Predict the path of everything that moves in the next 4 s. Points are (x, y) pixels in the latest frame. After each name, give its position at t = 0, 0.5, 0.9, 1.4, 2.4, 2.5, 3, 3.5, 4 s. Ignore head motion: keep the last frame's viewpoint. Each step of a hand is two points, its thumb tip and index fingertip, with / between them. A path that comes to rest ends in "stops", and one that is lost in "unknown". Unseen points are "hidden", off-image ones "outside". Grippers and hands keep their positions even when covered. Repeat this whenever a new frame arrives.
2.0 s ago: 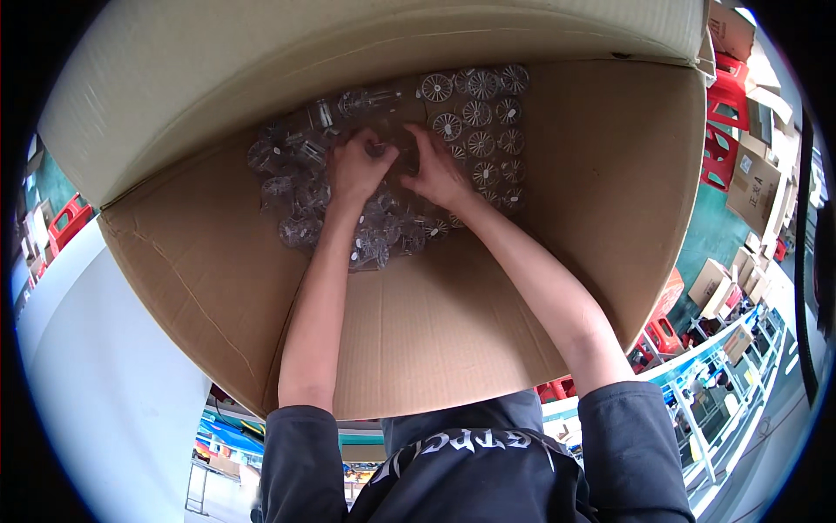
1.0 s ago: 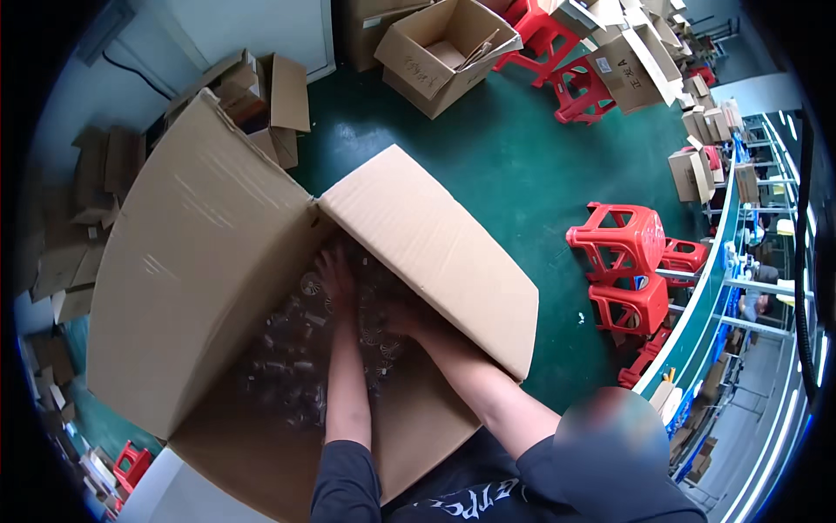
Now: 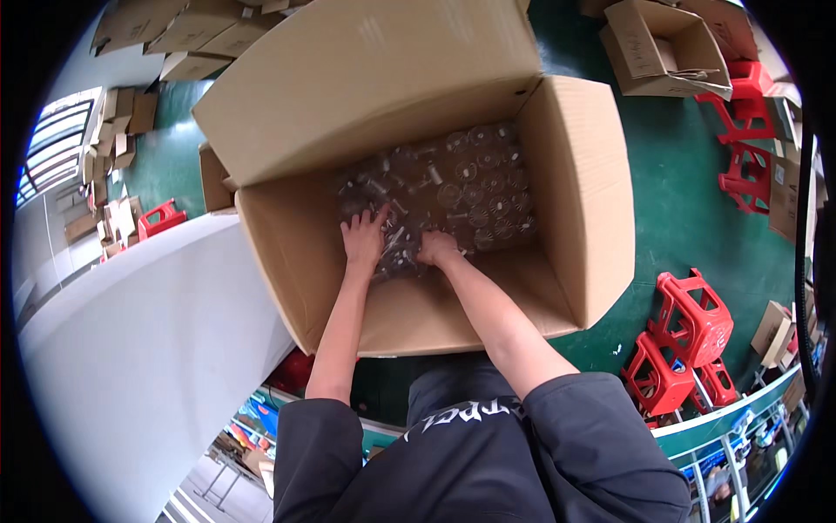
large creased cardboard sheet: (693, 71) (693, 71) (693, 71) (693, 71) (680, 78) (676, 82) (675, 92) (727, 64) (713, 286)
left hand: (379, 229)/(387, 201) (380, 247)/(381, 221) (355, 244)/(353, 225) (702, 286)/(702, 263) (657, 80)/(641, 70) (657, 84)/(641, 74) (661, 85)/(647, 80) (730, 202)/(720, 199) (729, 361)/(716, 377)
right hand: (419, 256)/(424, 242) (412, 270)/(421, 242) (620, 323)/(622, 307) (626, 392)/(624, 391) (665, 58)/(663, 59) (661, 66)/(660, 68) (694, 79)/(699, 79) (762, 76)/(751, 54) (746, 249)/(737, 234)

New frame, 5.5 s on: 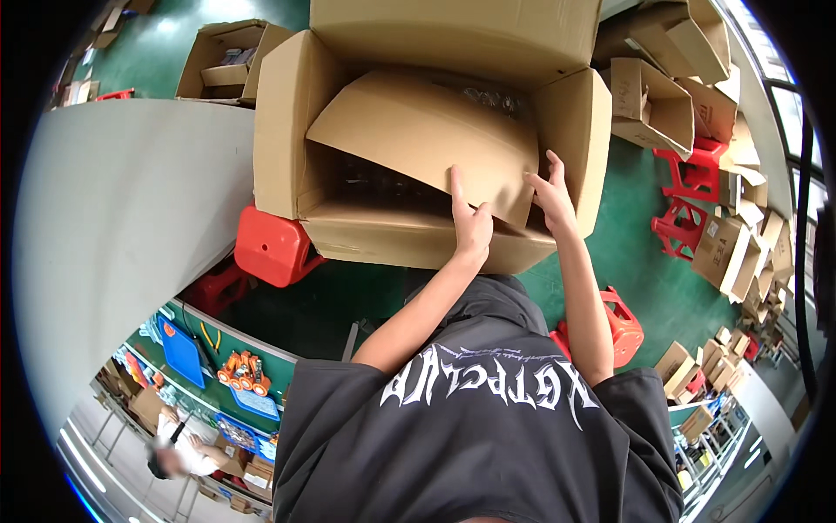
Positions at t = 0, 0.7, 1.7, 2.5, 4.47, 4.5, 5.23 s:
large creased cardboard sheet: (431, 137) (457, 85) (439, 93) (402, 142) (657, 178) (661, 185) (691, 158)
left hand: (483, 207)/(452, 175) (346, 102)/(345, 82) (301, 95)/(302, 89) (307, 126)/(289, 122) (670, 260)/(676, 234) (666, 262)/(669, 238) (643, 125)/(636, 121)
right hand: (531, 177)/(542, 160) (589, 138)/(565, 130) (613, 176)/(598, 162) (479, 276)/(484, 240) (685, 268)/(678, 263) (687, 269)/(682, 264) (714, 163)/(709, 165)

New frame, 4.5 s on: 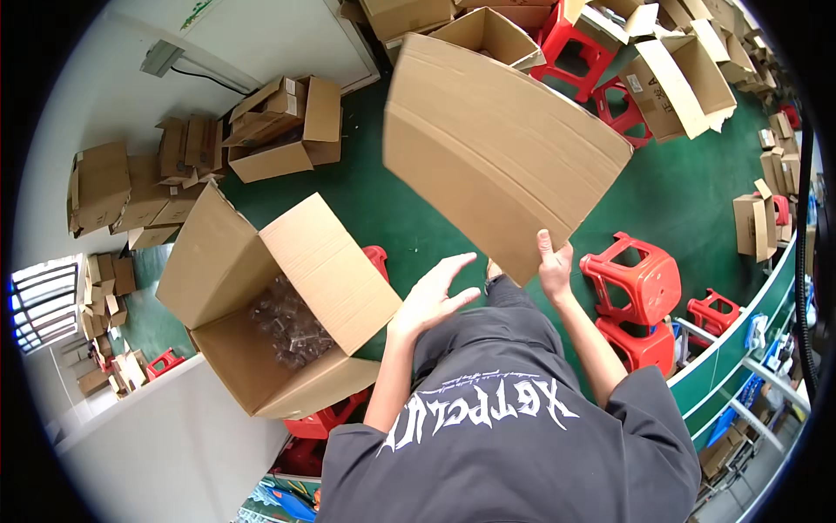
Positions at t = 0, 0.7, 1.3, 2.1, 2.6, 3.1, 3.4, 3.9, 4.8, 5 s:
large creased cardboard sheet: (496, 150) (545, 63) outside outside outside outside hidden hidden hidden hidden
small rectangular cardboard sheet: hidden hidden (461, 57) (473, 70) (480, 84) (465, 70) (448, 32) (443, 222) (286, 352) (295, 313)
torn cardboard scrap: hidden (459, 53) (468, 60) (480, 80) (486, 80) (480, 72) hidden hidden hidden hidden
left hand: (460, 284)/(453, 250) (445, 111)/(442, 115) (471, 85)/(461, 85) (501, 84)/(493, 78) (508, 86)/(500, 81) (501, 73)/(494, 69) (461, 74)/(462, 76) (521, 262)/(478, 269) (283, 351)/(264, 346) (293, 321)/(275, 312)
right hand: (538, 237)/(530, 236) (546, 45)/(548, 53) (507, 59)/(509, 62) (458, 85)/(446, 82) (476, 91)/(463, 90) (483, 61)/(477, 62) (485, 34)/(471, 33) (434, 141)/(392, 144) (284, 323)/(280, 300) (304, 290)/(303, 268)

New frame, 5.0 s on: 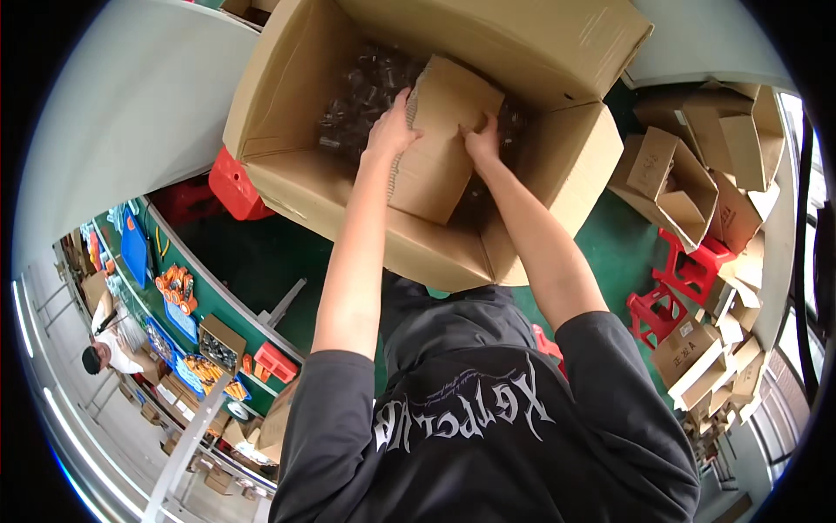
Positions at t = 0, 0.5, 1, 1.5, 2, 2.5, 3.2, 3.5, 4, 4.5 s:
small rectangular cardboard sheet: (441, 137) (488, 143) (482, 145) stops
clear plastic cup: hidden hidden hidden hidden hidden (510, 130) (519, 124) (530, 129) (530, 120) (526, 118)
clear plastic cup: hidden hidden hidden hidden hidden (471, 108) (495, 99) (507, 108) stops
left hand: (417, 132)/(406, 96) (457, 157)/(451, 140) (438, 152)/(439, 140) (427, 175)/(433, 150) (408, 163)/(428, 145) (468, 128)/(480, 111) (485, 113)/(498, 97) (493, 126)/(502, 108) (482, 113)/(478, 95) (432, 94)/(440, 85)
right hand: (460, 125)/(482, 109) (490, 161)/(508, 137) (470, 176)/(480, 147) (446, 130)/(446, 111) (440, 129)/(447, 107) (500, 138)/(511, 125) (510, 134)/(527, 123) (515, 140)/(528, 125) (514, 136)/(529, 124) (446, 131)/(447, 114)

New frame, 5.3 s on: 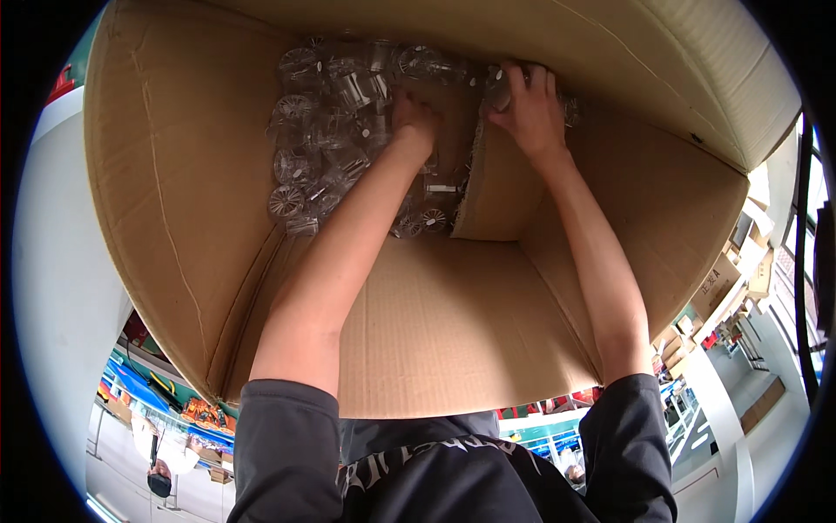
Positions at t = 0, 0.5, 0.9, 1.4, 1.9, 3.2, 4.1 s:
clear plastic cup: hidden (444, 134) (483, 149) (510, 157) (544, 161) (569, 141) (569, 141)
clear plastic cup: hidden hidden hidden hidden hidden (480, 139) (542, 129)
clear plastic cup: hidden hidden hidden hidden hidden (420, 72) (442, 108)
left hand: (430, 126)/(424, 117) (426, 140)/(445, 111) (475, 162)/(487, 127) (496, 167)/(503, 133) (420, 105)/(426, 88) (431, 138)/(441, 101) (432, 109)/(435, 86)
right hand: (498, 109)/(503, 69) (499, 108)/(495, 72) (515, 103)/(516, 74) (502, 178)/(500, 147) (526, 163)/(547, 140) (461, 158)/(472, 117) (453, 148)/(464, 108)

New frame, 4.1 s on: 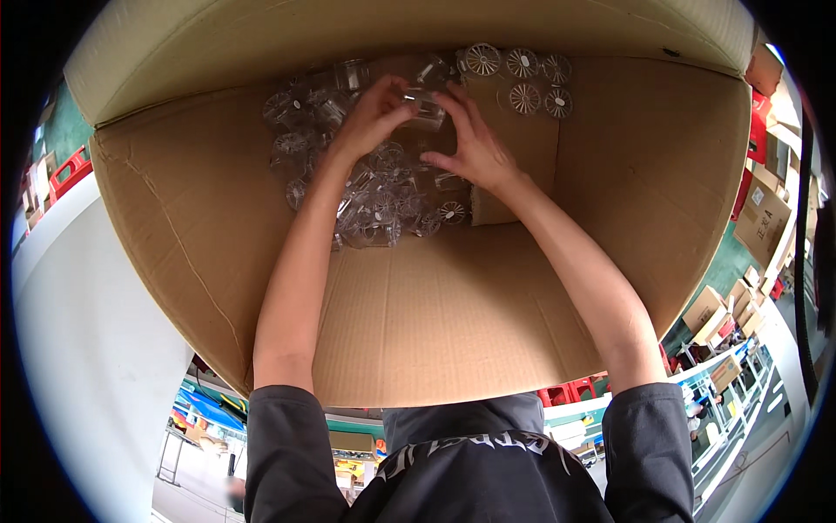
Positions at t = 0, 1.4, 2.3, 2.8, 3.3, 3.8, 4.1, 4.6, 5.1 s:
clear plastic cup: (421, 107) (485, 98) stops
clear plastic cup: hidden (440, 130) (543, 144) (553, 138) stops
clear plastic cup: hidden hidden hidden (435, 138) (408, 101) (442, 64) (432, 69) stops
clear plastic cup: hidden hidden hidden hidden hidden hidden (373, 100) (396, 89) (397, 75)
left hand: (412, 111)/(411, 88) (429, 131)/(439, 112) (417, 142)/(417, 126) (422, 132)/(430, 123) (404, 97)/(418, 88) (381, 123)/(373, 99) (364, 133)/(373, 104) (390, 111)/(390, 71) (394, 80)/(396, 55)
right hand: (444, 141)/(439, 102) (441, 128)/(438, 118) (524, 148)/(559, 139) (526, 163)/(553, 150) (432, 113)/(411, 87) (440, 70)/(426, 58) (431, 138)/(415, 123) (442, 158)/(430, 135) (437, 114)/(421, 96)

